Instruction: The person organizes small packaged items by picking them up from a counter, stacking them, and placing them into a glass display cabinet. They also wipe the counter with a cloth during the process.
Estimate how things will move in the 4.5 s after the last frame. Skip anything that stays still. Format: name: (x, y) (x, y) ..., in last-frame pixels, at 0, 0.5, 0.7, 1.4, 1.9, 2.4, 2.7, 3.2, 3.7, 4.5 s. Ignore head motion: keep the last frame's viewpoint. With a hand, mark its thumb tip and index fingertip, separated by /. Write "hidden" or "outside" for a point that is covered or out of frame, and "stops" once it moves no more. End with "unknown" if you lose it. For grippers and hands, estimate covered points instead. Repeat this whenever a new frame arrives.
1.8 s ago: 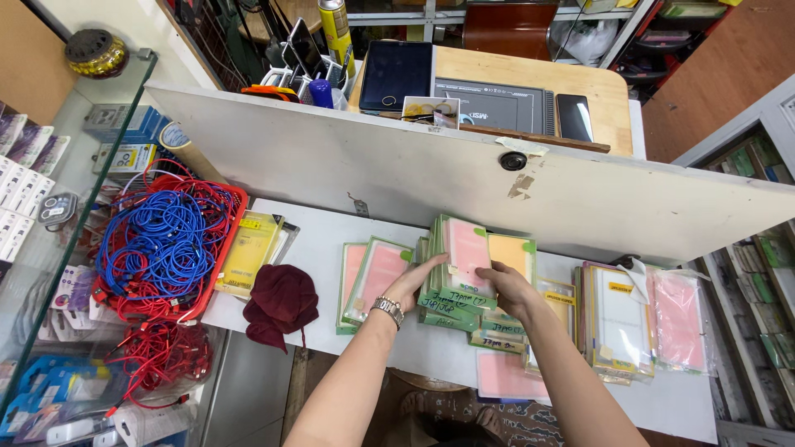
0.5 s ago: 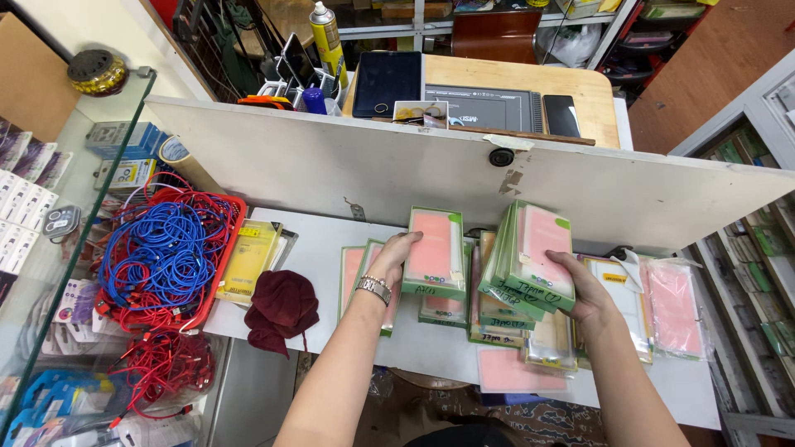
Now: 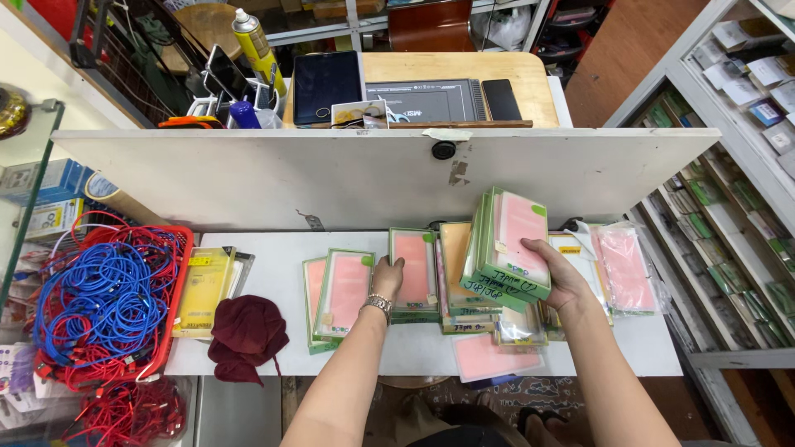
stack of green boxes with pink top: (509, 246) (486, 256) (472, 258) (445, 290) (469, 305) (493, 303) (494, 276) (692, 251) outside outside
left hand: (403, 259)/(391, 256) (456, 230)/(462, 243) (454, 236)/(450, 240) (416, 261)/(418, 257) (417, 279)/(429, 273) (430, 265)/(445, 260) (423, 248)/(427, 243) (568, 259)/(547, 248) (684, 240)/(642, 245) (741, 217)/(707, 228)
right hand: (526, 242)/(514, 242) (490, 248)/(479, 252) (473, 243)/(468, 243) (434, 207)/(431, 199) (438, 255)/(437, 243) (463, 224)/(456, 208) (471, 257)/(460, 227) (626, 244)/(574, 224) (729, 232)/(679, 217) (768, 215)/(743, 221)

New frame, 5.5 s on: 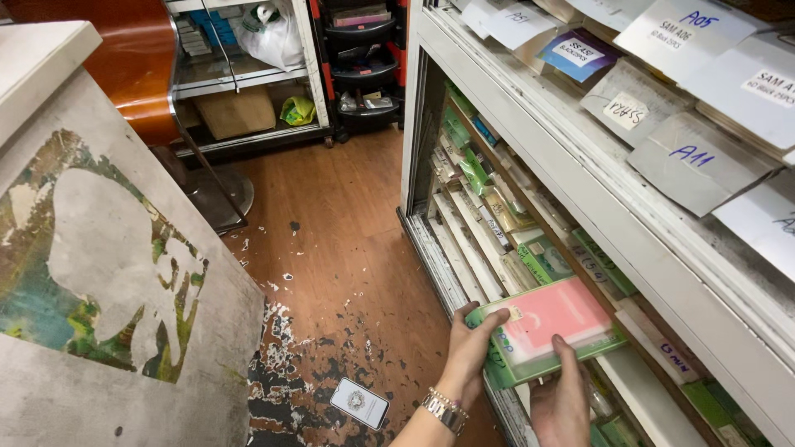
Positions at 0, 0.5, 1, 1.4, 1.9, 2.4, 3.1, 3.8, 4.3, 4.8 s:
stack of green boxes with pink top: (548, 329) (574, 346) (562, 318) (552, 299) (568, 315) (568, 315) hidden hidden hidden hidden
left hand: (504, 315)/(479, 304) (550, 316)/(519, 308) (543, 329)/(516, 300) (562, 339)/(543, 298) (512, 344)/(504, 317) (310, 355)/(334, 336) unknown
right hand: (560, 341)/(560, 332) (600, 359)/(597, 350) (583, 341)/(598, 333) (588, 316)/(588, 335) (565, 354)/(577, 345) (456, 331)/(444, 315) unknown

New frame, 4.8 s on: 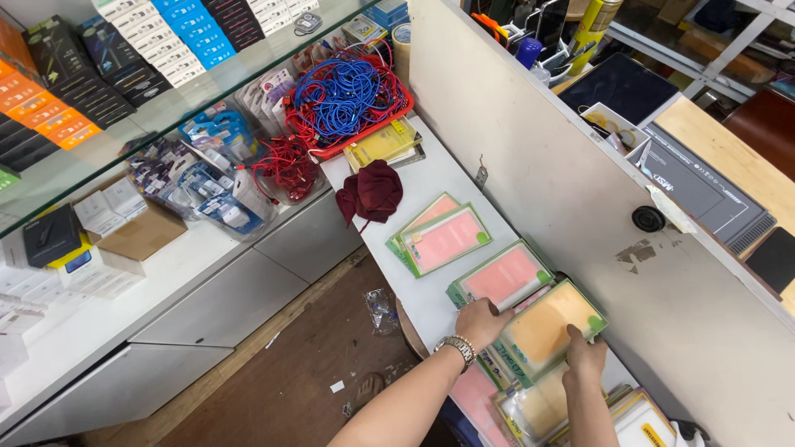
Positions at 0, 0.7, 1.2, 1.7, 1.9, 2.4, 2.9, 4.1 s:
stack of green boxes with orange top: (551, 327) (547, 309) (539, 302) (538, 301) (541, 298) (525, 287) (469, 287) (516, 359)
green box with salmon insert: hidden hidden hidden hidden hidden (451, 304) (417, 285) (440, 342)
clear green box with pink insert: hidden hidden hidden hidden hidden (472, 275) (426, 266) (464, 325)
left hand: (512, 313)/(493, 318) (502, 322)/(493, 308) (497, 320)/(490, 304) (500, 299)/(490, 289) (519, 274)/(514, 275) (471, 259)/(478, 255) (445, 249)/(448, 253) (476, 306)/(479, 298)
right hand: (573, 325)/(598, 329) (573, 298)/(571, 312) (553, 298)/(553, 308) (541, 300)/(568, 308) (556, 294)/(543, 295) (570, 294)/(562, 285) (499, 294)/(501, 283) (539, 370)/(526, 356)

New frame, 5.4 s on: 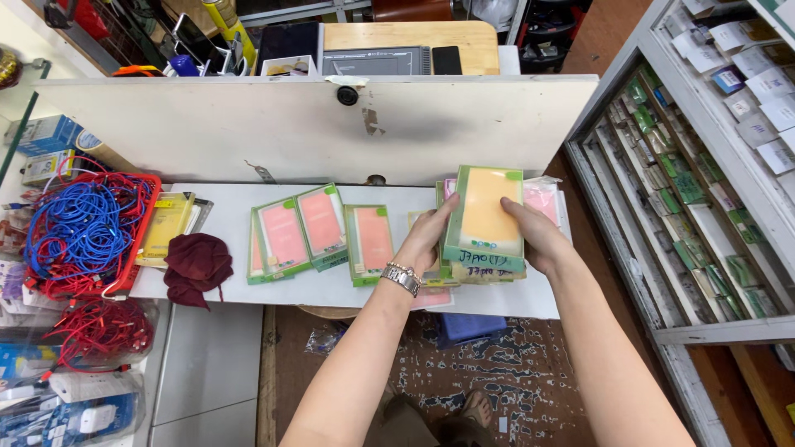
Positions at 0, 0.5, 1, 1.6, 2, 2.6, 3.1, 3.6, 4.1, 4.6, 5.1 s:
stack of green boxes with orange top: (487, 217) (573, 212) (608, 211) (478, 221) (459, 215) (501, 211) (653, 232) (733, 227) (732, 188) (683, 194) (653, 209)
clear green box with pink insert: (443, 230) (500, 224) (534, 217) (413, 233) (400, 244) (404, 240) (404, 240) (404, 240) (404, 240) hidden hidden
left hand: (455, 196)/(463, 212) (513, 190)/(522, 201) (558, 181)/(550, 193) (407, 228)/(386, 216) (389, 241)/(373, 225) (481, 181)/(477, 187) (629, 202)/(623, 203) (693, 202)/(696, 209) (692, 170)/(696, 183) (667, 177)/(656, 182) (644, 198)/(637, 197)
right hand: (504, 200)/(494, 203) (599, 193)/(578, 201) (629, 195)/(607, 201) (490, 208)/(476, 216) (473, 202)/(462, 210) (518, 197)/(509, 194) (681, 228)/(667, 215) (765, 223)/(734, 224) (750, 185)/(726, 194) (688, 205)/(673, 209) (652, 219)/(654, 219)

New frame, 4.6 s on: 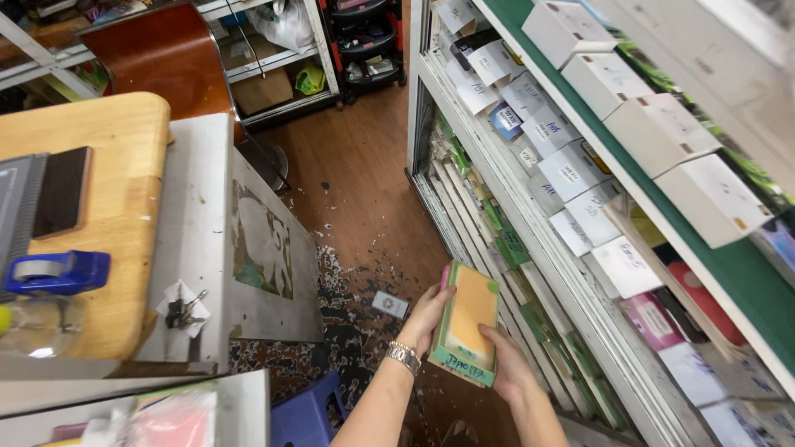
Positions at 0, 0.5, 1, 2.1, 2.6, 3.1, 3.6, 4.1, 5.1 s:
stack of green boxes with orange top: (468, 322) (476, 299) (524, 296) (532, 271) (527, 268) (527, 268) (527, 268) hidden hidden
thin green labelled packet: hidden hidden (567, 338) (567, 338) (567, 338) (571, 342) (550, 310) (527, 276) hidden
left hand: (451, 291)/(451, 286) (464, 286)/(464, 277) (504, 270)/(509, 267) (510, 275)/(514, 269) (534, 285)/(543, 285) (567, 329)/(559, 330) (548, 293)/(544, 295) (523, 261)/(519, 260) (476, 271)/(481, 275)
right hand: (484, 328)/(476, 325) (484, 306)/(493, 298) (533, 301)/(545, 297) (540, 284)/(543, 292) (556, 289)/(563, 289) (553, 341)/(575, 337) (564, 330)/(571, 326) (544, 282)/(552, 279) (503, 287)/(500, 283)

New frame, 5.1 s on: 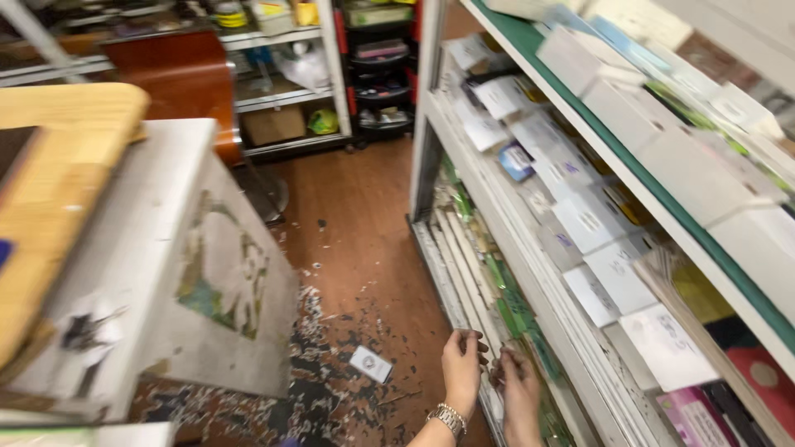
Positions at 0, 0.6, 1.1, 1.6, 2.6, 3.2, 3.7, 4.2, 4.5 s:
left hand: (474, 332)/(481, 338) (204, 375)/(236, 381) outside outside outside outside outside outside outside
right hand: (506, 356)/(502, 351) (322, 342)/(316, 332) outside outside outside outside outside outside outside

